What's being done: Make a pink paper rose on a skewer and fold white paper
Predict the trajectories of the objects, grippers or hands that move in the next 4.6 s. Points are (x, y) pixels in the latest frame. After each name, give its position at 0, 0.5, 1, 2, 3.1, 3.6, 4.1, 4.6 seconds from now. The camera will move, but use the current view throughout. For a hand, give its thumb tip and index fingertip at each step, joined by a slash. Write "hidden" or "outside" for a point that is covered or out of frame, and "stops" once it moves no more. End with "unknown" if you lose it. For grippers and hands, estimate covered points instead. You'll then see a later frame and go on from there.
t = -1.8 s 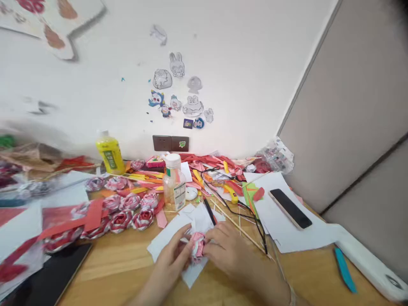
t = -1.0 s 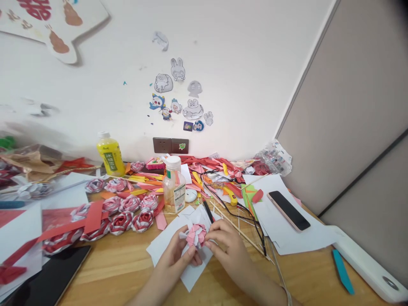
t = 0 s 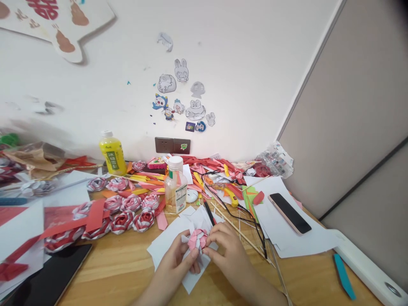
pink and white paper rose: (198, 241) (196, 241) (195, 242) (196, 243) (194, 243) (194, 247) stops
left hand: (200, 245)/(196, 235) (199, 249)/(190, 231) (197, 250)/(190, 234) (198, 249)/(190, 234) (195, 250)/(186, 231) (198, 252)/(193, 234) stops

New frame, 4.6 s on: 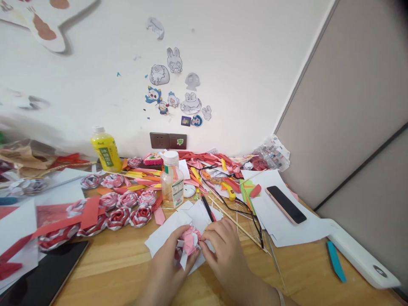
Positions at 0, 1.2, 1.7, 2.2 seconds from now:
right hand: (205, 238)/(201, 244) (199, 243)/(198, 249) (199, 247)/(199, 250) (204, 244)/(204, 251)

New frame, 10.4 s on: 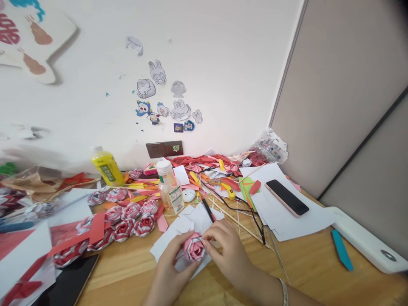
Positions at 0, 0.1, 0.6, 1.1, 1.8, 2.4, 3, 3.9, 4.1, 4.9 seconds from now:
pink and white paper rose: (194, 248) (194, 248) (194, 250) (195, 250) (195, 250) (196, 249) (196, 258) (198, 252) (199, 255) (197, 245)
left hand: (197, 256)/(194, 235) (197, 256)/(193, 236) (196, 256)/(197, 237) (196, 256)/(197, 236) (196, 256)/(197, 237) (197, 257)/(198, 232) (194, 264)/(202, 244) (199, 262)/(198, 244) (197, 264)/(200, 244) (190, 244)/(192, 227)

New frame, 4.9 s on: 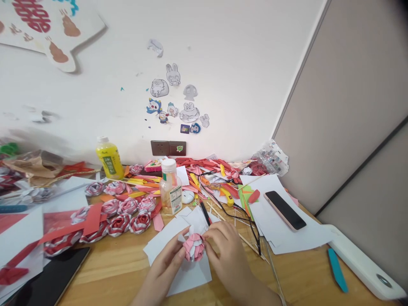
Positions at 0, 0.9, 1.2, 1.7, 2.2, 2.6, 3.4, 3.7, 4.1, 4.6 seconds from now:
pink and white paper rose: (194, 247) (193, 255) (192, 260) (194, 256) (192, 262) (192, 267) (189, 270) (189, 269) (187, 274) (186, 283)
left hand: (188, 246)/(189, 228) (189, 246)/(193, 235) (190, 247)/(197, 237) (191, 249)/(197, 235) (191, 250)/(197, 248) (191, 250)/(194, 262) (188, 245)/(189, 262) (187, 245)/(188, 261) (189, 243)/(186, 263) (193, 248)/(186, 268)
right hand: (208, 238)/(204, 243) (203, 243)/(200, 249) (201, 246)/(201, 254) (206, 243)/(200, 249) (201, 250)/(198, 256) (195, 255)/(197, 258) (195, 252)/(196, 259) (193, 252)/(196, 258) (194, 255)/(193, 259) (191, 263)/(190, 271)

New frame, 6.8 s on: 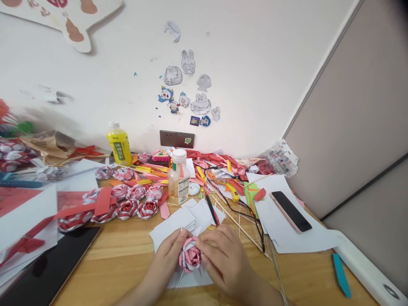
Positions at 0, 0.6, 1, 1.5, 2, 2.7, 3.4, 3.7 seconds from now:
pink and white paper rose: (190, 255) (190, 253) (190, 244) (190, 243) (198, 238) stops
left hand: (190, 229)/(192, 246) (189, 229)/(192, 245) (185, 227)/(191, 237) (184, 225)/(191, 233) (194, 230)/(198, 226) (205, 246)/(201, 234) stops
right hand: (207, 256)/(195, 244) (206, 255)/(194, 242) (213, 253)/(199, 242) (210, 255)/(197, 237) (205, 243)/(200, 229) (205, 242)/(202, 227) (206, 245)/(201, 227) (209, 241)/(202, 227)

